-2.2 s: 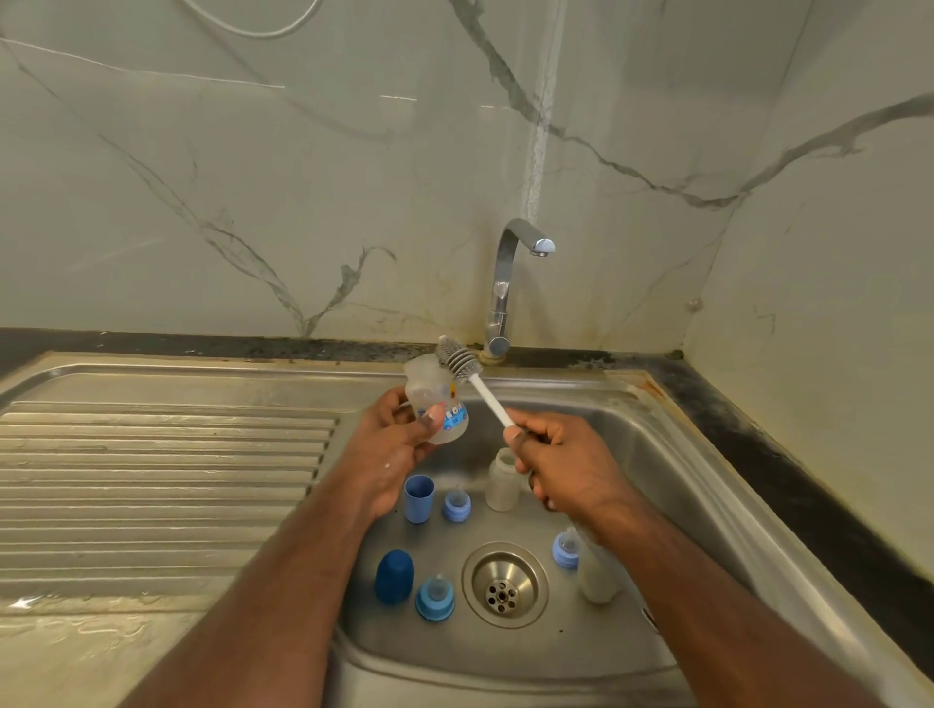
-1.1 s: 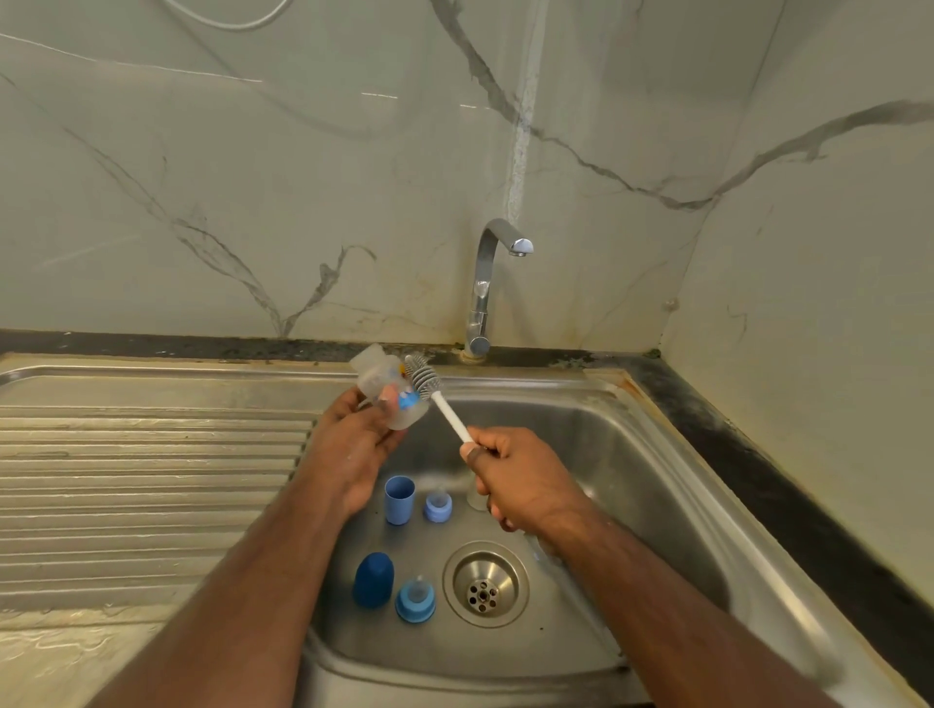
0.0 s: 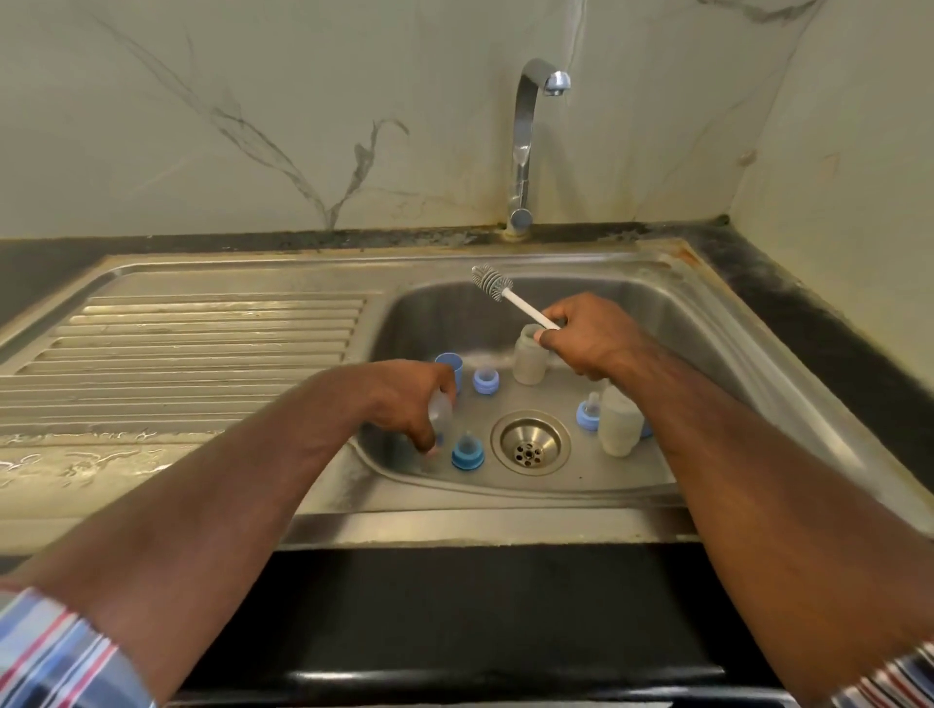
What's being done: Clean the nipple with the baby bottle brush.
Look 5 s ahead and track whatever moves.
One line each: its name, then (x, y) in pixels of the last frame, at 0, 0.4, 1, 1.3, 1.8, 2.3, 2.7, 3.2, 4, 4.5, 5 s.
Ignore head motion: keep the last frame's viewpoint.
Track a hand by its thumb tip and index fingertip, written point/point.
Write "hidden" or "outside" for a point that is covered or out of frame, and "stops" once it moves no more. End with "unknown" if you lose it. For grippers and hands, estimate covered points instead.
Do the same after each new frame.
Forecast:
white bottle brush with grey bristles: (531, 311) (528, 317) (526, 320) (524, 322) (522, 332) (520, 310) (523, 309) (496, 305) (491, 295) (489, 297) (478, 309)
clear baby bottle with printed design: (439, 418) (450, 444) (438, 453) (429, 461) stops
dark blue dome bottle cap: (427, 432) (427, 432) (427, 432) (427, 432) (435, 433) (452, 328) (436, 312) (437, 303) (451, 288) (449, 285) (444, 272)
left hand: (433, 454)/(448, 401) (432, 476)/(466, 433) (449, 455)/(451, 421) (439, 418)/(442, 388) (427, 430)/(442, 412) (445, 311)/(455, 306) (423, 303)/(429, 306) (431, 282)/(433, 300) (440, 268)/(445, 281) (438, 266)/(445, 273) (429, 261)/(442, 265)
right hand: (536, 329)/(536, 335) (540, 339)/(532, 338) (536, 340)/(530, 336) (534, 341)/(528, 336) (534, 352)/(530, 352) (536, 321)/(526, 325) (542, 319)/(531, 321) (530, 312)/(505, 292) (523, 310)/(497, 282) (517, 315)/(495, 283) (497, 323)/(480, 299)

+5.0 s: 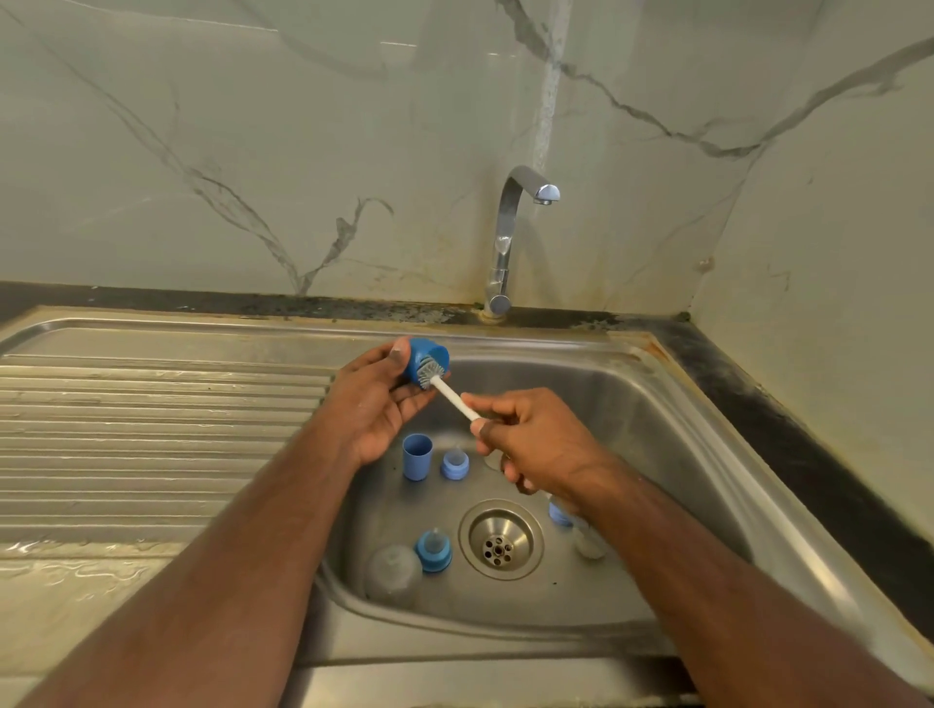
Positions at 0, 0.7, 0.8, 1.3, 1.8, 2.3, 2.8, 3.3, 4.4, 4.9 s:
white bottle brush with grey bristles: (458, 403) (472, 389) (462, 405) (466, 408) (464, 413) (478, 403) (481, 394) (488, 394) (470, 400) (481, 399)
left hand: (408, 346)/(420, 349) (414, 351)/(419, 359) (412, 351)/(418, 357) (412, 357)/(420, 343) (411, 361)/(416, 345) (412, 365)/(414, 350) (409, 359)/(412, 349) (413, 365)/(416, 347) stops
right hand: (479, 419)/(461, 392) (499, 409)/(476, 374) (487, 425)/(462, 395) (485, 422)/(465, 398) (483, 427)/(466, 400) (498, 416)/(480, 390) (499, 410)/(481, 381) (507, 406)/(492, 382) (497, 405)/(475, 378) (503, 413)/(485, 390)

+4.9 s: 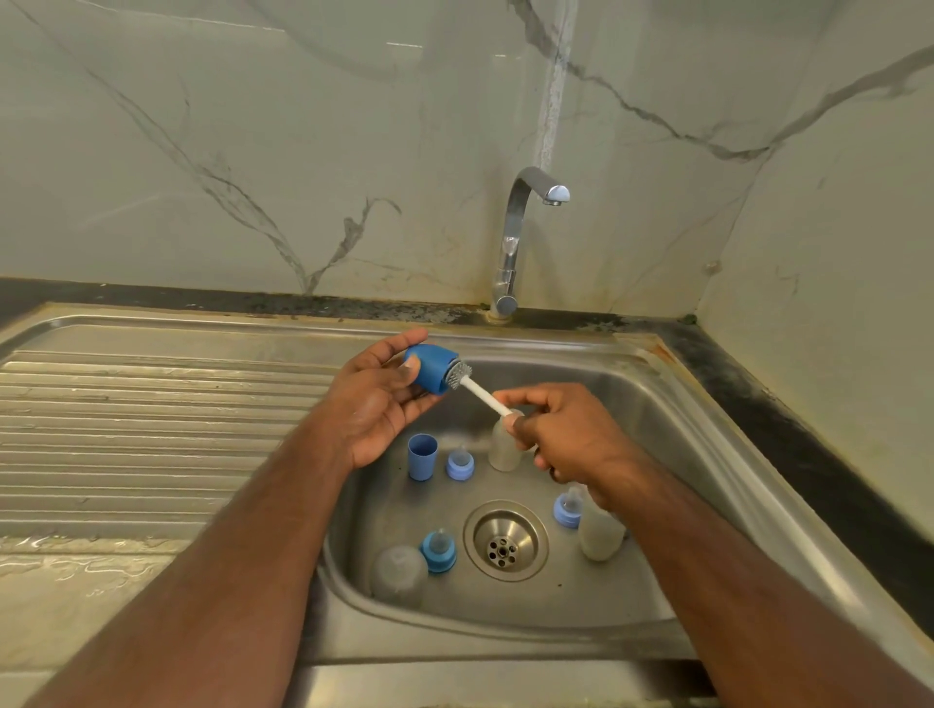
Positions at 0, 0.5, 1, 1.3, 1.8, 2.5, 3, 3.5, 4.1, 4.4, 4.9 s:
white bottle brush with grey bristles: (489, 399) (477, 404) (474, 406) (479, 403) (473, 404) (490, 391) (483, 399) (493, 411) (495, 392) (513, 387) (496, 371)
left hand: (418, 368)/(426, 341) (412, 373)/(426, 343) (408, 371)/(421, 338) (413, 370)/(425, 341) (410, 363)/(424, 340) (417, 362)/(426, 343) (417, 361)/(424, 342) (445, 371)/(437, 353) (433, 362)/(431, 339) (424, 364)/(415, 336) (434, 371)/(432, 336)
right hand: (511, 413)/(493, 390) (497, 422)/(479, 399) (491, 423)/(472, 396) (495, 418)/(478, 389) (491, 425)/(472, 393) (509, 404)/(491, 374) (503, 412)/(484, 383) (507, 420)/(491, 399) (509, 407)/(496, 377) (531, 397)/(515, 370) (514, 387)/(501, 358)

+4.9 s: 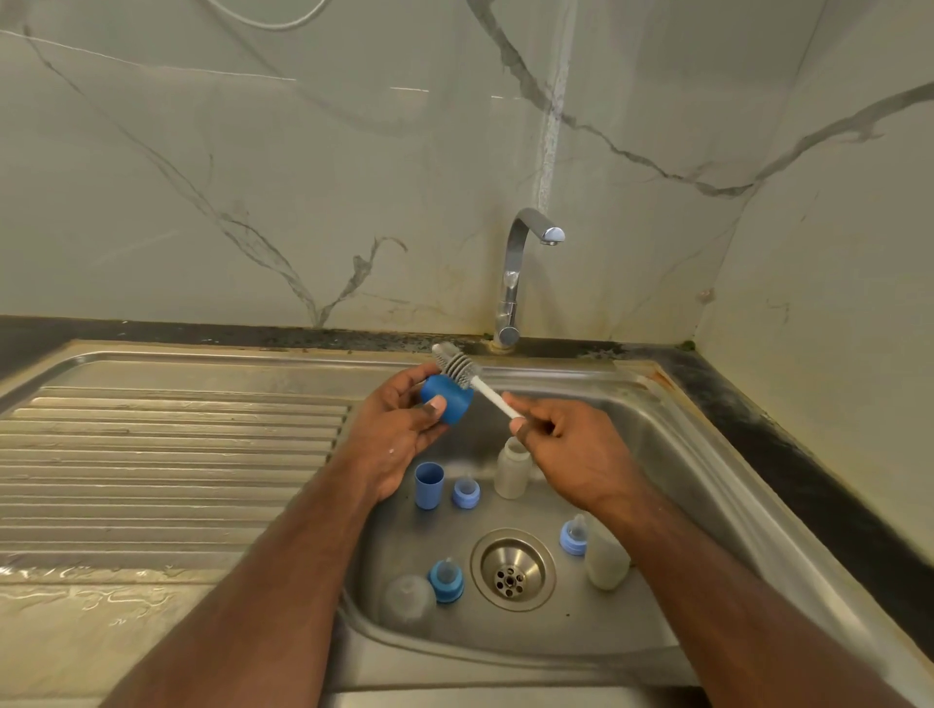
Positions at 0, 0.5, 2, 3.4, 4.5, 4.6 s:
left hand: (440, 401)/(438, 368) (449, 406)/(444, 374) (458, 412)/(446, 379) (456, 404)/(444, 393) (453, 405)/(438, 381) (451, 405)/(435, 384)

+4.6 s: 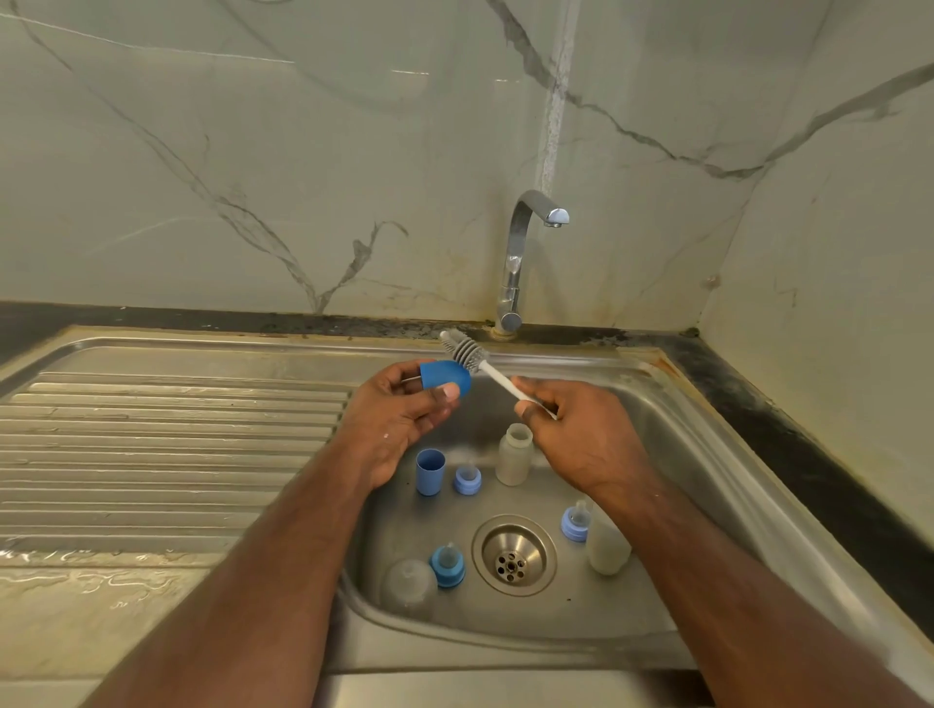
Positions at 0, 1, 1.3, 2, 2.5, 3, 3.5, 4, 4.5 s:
white bottle brush with grey bristles: (506, 384) (495, 385) (505, 382) (496, 386) (498, 381) (481, 395) (491, 388) (507, 390) (498, 401)
dark blue dome bottle cap: (445, 380) (432, 375) (443, 379) (441, 377) (432, 367) (443, 371) (442, 380) (423, 375) (425, 387)
left hand: (452, 390)/(437, 369) (443, 381)/(427, 350) (446, 392)/(433, 362) (445, 395)/(431, 356) (436, 384)/(421, 349) (449, 394)/(425, 359) (454, 405)/(427, 362) (444, 397)/(424, 347) (440, 409)/(432, 361)
right hand: (519, 396)/(513, 367) (512, 394)/(505, 371) (520, 393)/(512, 370) (517, 393)/(507, 372) (518, 393)/(510, 373) (501, 400)/(490, 376) (510, 396)/(501, 372) (523, 397)/(515, 376) (517, 405)/(505, 383)

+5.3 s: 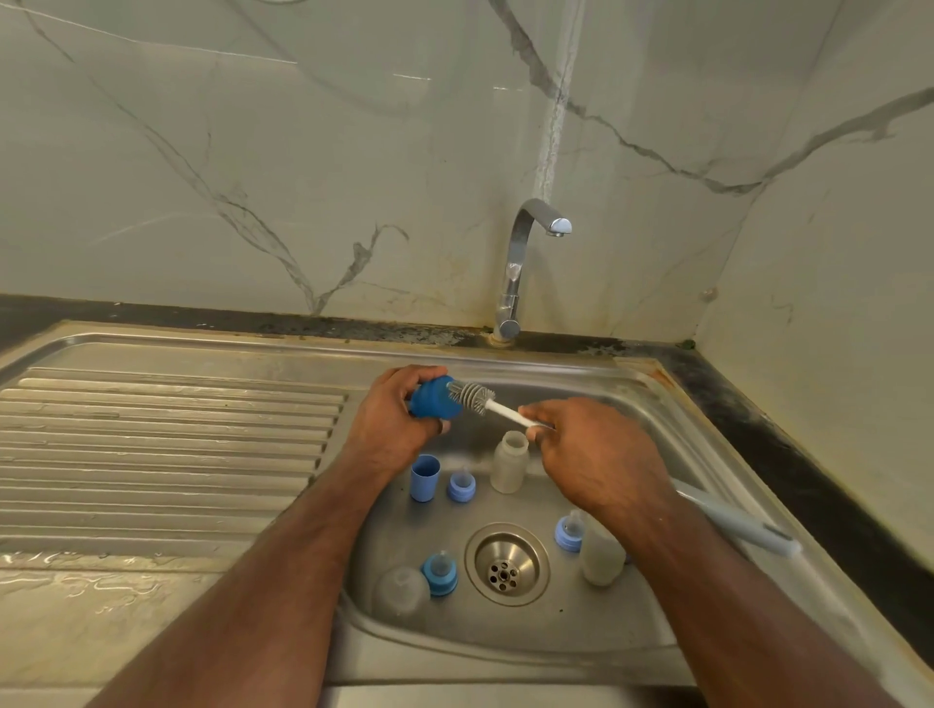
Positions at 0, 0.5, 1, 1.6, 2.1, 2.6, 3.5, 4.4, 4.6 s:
white bottle brush with grey bristles: (512, 415) (521, 387) (516, 405) (501, 405) (505, 400) (512, 400) (489, 404) (516, 398) (507, 400)
left hand: (446, 422)/(437, 370) (454, 401)/(432, 369) (453, 414)/(444, 376) (462, 425)/(448, 379) (466, 426)/(452, 384) (459, 412)/(448, 371) (452, 399)/(435, 366) (449, 402)/(434, 369) (447, 404)/(439, 361)
right hand: (529, 418)/(516, 399) (539, 400)/(528, 390) (529, 411)/(514, 384) (519, 411)/(505, 380) (521, 408)/(510, 378) (530, 408)/(519, 381) (508, 414)/(496, 384) (527, 406)/(520, 379) (521, 410)/(513, 381)

